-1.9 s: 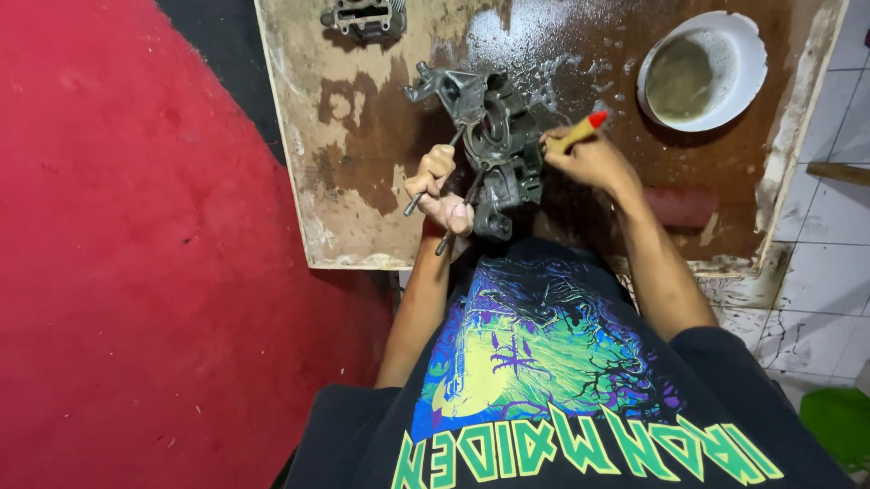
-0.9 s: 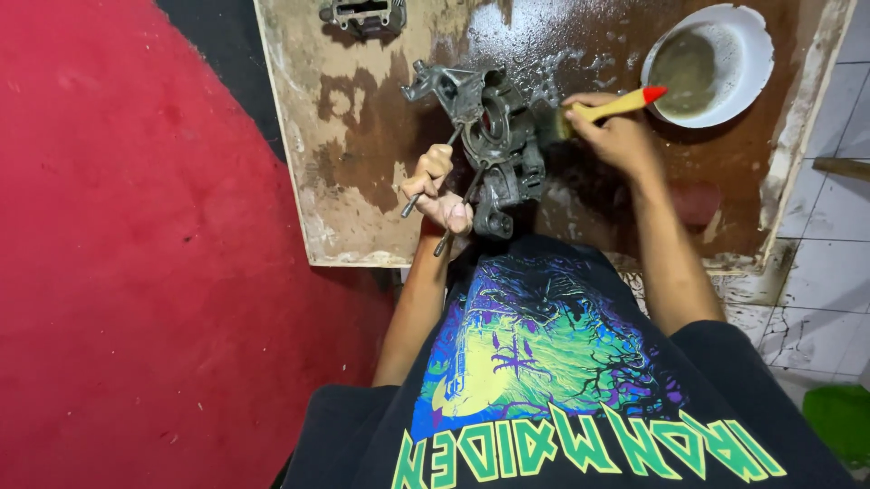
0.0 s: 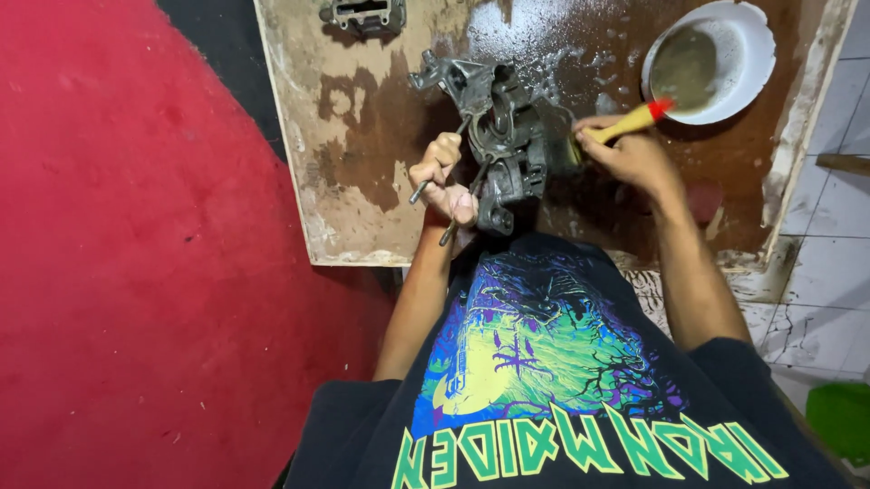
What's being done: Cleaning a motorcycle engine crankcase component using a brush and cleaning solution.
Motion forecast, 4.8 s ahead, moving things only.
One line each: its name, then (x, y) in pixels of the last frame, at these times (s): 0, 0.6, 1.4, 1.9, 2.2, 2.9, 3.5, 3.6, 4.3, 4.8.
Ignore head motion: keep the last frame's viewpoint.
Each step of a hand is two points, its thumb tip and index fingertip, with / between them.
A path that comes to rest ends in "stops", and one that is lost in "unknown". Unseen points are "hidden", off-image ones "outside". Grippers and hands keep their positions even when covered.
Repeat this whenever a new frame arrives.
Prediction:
yellow paintbrush with red tip: (610, 132) (575, 152) (597, 140) (586, 150) (608, 147) (580, 146) (572, 92) (580, 92) (552, 93) (549, 100)
right hand: (578, 150)/(574, 149) (545, 168)/(540, 161) (571, 129)/(564, 126) (566, 146)/(558, 146) (585, 127)/(577, 123) (556, 144)/(548, 147) (542, 91)/(538, 79) (553, 77)/(551, 66) (531, 91)/(528, 84) (528, 94)/(522, 87)

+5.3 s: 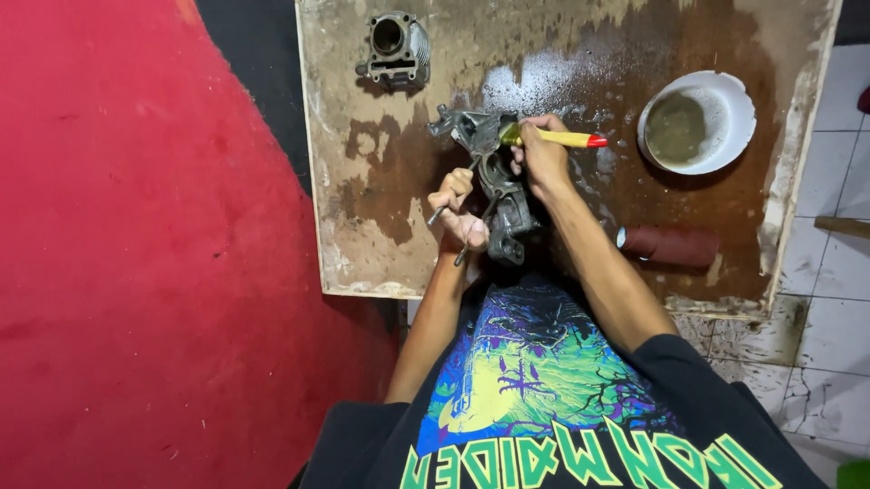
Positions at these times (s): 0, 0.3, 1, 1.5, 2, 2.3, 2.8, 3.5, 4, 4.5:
yellow paintbrush with red tip: (551, 137) (572, 126) (560, 156) (550, 151) (573, 156) (574, 128) (570, 129) (570, 131) (580, 127) (721, 133)
right hand: (528, 123)/(531, 127) (547, 117)/(545, 119) (525, 161)/(522, 149) (518, 141)/(510, 132) (536, 169)/(527, 162) (545, 114)/(537, 111) (539, 123)/(535, 116) (546, 139)/(541, 146) (554, 133)/(546, 146) (708, 130)/(716, 126)

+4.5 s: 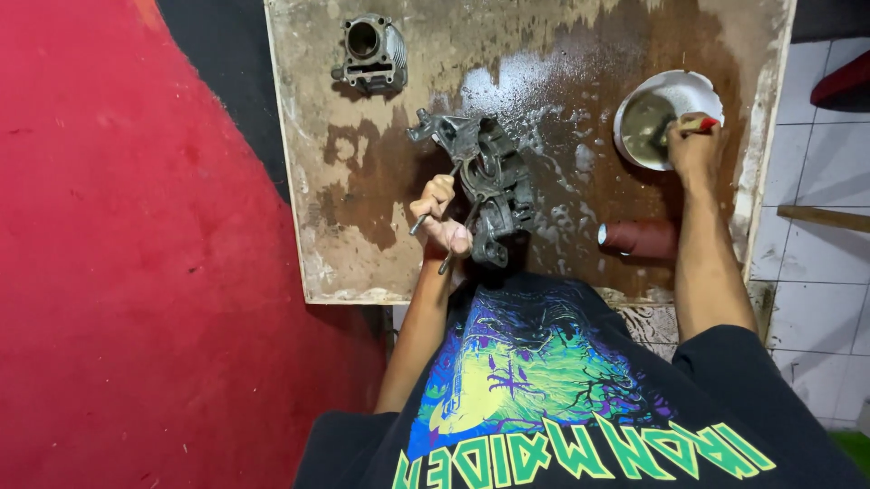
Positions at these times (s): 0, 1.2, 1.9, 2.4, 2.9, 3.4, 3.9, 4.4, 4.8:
yellow paintbrush with red tip: (687, 129) (724, 135) (584, 175) (543, 172) (543, 172) (540, 154) (537, 151) (528, 159) (525, 146)
grey metal crankcase with long studs: (489, 179) (490, 176) (490, 176) (485, 176) (485, 179) (482, 177) (477, 179) (470, 181) (467, 179)
left hand: (463, 247)/(437, 210) (466, 230)/(439, 207) (467, 225)/(438, 206) (463, 245)/(437, 208) (462, 233)/(436, 210) (461, 242)/(436, 211) (462, 225)/(438, 208) (453, 229)/(430, 213) (453, 225)/(427, 210)
right hand: (675, 127)/(682, 122) (717, 128)/(720, 127) (561, 170)/(559, 163) (519, 174)/(519, 168) (522, 174)/(520, 173) (522, 154)/(518, 158) (506, 153)/(504, 153) (494, 165)/(489, 157) (492, 146)/(489, 142)

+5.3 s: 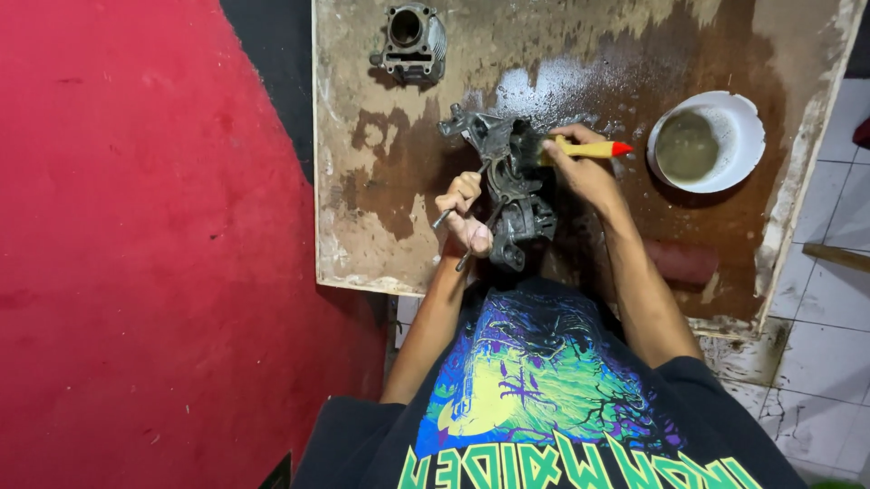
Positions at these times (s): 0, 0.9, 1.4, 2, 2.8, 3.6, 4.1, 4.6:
yellow paintbrush with red tip: (575, 151) (589, 137) (606, 142) (585, 133) (589, 222) (575, 200) (588, 193) (578, 174)
left hand: (486, 229)/(463, 206) (483, 229)/(456, 215) (482, 230)/(456, 216) (482, 233)/(456, 214) (482, 225)/(459, 209) (483, 226)/(458, 212) (486, 225)/(461, 211) (476, 246)/(454, 212)
right hand: (546, 146)/(548, 139) (565, 137)/(556, 146) (583, 137)/(578, 141) (570, 127)/(565, 131) (562, 212)/(562, 206) (547, 204)/(547, 202) (568, 186)/(561, 191) (561, 176)/(556, 184)

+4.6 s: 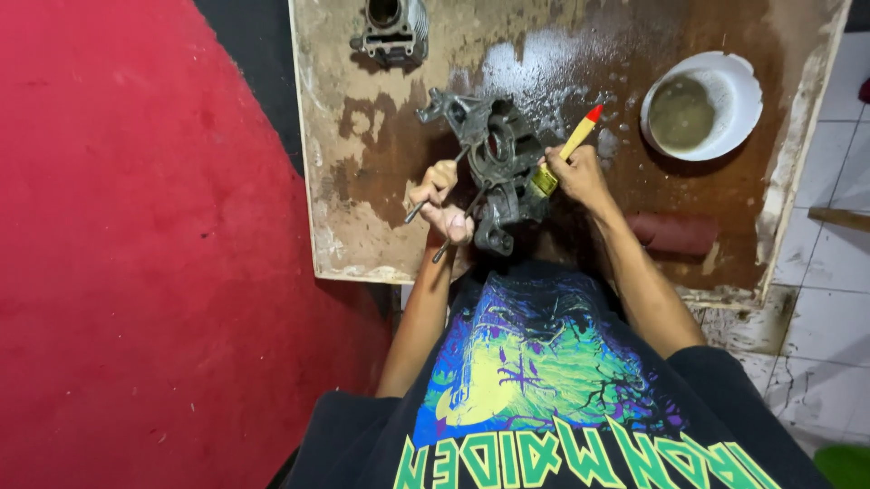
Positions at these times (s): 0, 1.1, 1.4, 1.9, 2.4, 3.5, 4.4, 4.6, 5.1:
yellow paintbrush with red tip: (567, 151) (605, 182) (575, 185) (565, 190) (532, 90) (499, 52) (489, 45) (472, 46) (447, 96)
grey metal crankcase with long studs: (499, 163) (489, 164) (488, 165) (488, 164) (477, 167) (475, 170) (479, 171) (477, 173) (475, 181)
left hand: (461, 230)/(437, 196) (462, 214)/(439, 199) (465, 215)/(441, 196) (463, 211)/(439, 194) (468, 215)/(444, 196) (454, 221)/(431, 206) (448, 226)/(424, 214) (453, 225)/(426, 212) (453, 230)/(430, 208)
right hand: (549, 154)/(544, 162) (575, 183)/(580, 166) (545, 195)/(545, 182) (535, 201)/(532, 189) (505, 102)/(505, 100) (482, 77)/(489, 83) (473, 74)/(483, 84) (457, 58)/(463, 82) (433, 104)/(438, 116)

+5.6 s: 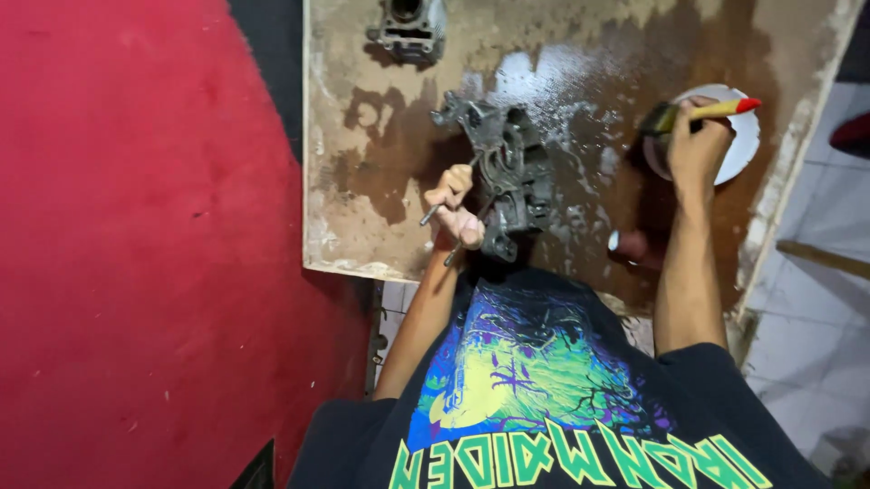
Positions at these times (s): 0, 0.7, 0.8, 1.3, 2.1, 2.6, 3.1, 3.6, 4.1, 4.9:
yellow paintbrush with red tip: (700, 113) (709, 151) (719, 148) (703, 144) (758, 172) (753, 175) (575, 146) (552, 156) (544, 159) (563, 137)
grey metal crankcase with long studs: (504, 168) (520, 172) stops
left hand: (471, 237)/(452, 201) (486, 214)/(462, 199) (487, 216)/(463, 198) (486, 216)/(462, 201) (486, 215)/(461, 196) (484, 218)/(460, 197) (487, 217)/(463, 201) (485, 233)/(463, 200) (491, 227)/(466, 197) (495, 227)/(469, 197)
right hand: (684, 106)/(682, 103) (704, 143)/(701, 138) (694, 145)/(697, 137) (699, 129)/(704, 123) (748, 155)/(754, 147) (750, 163)/(758, 154) (544, 145)/(549, 124) (532, 139)/(531, 128) (531, 149)/(528, 132) (543, 139)/(538, 125)

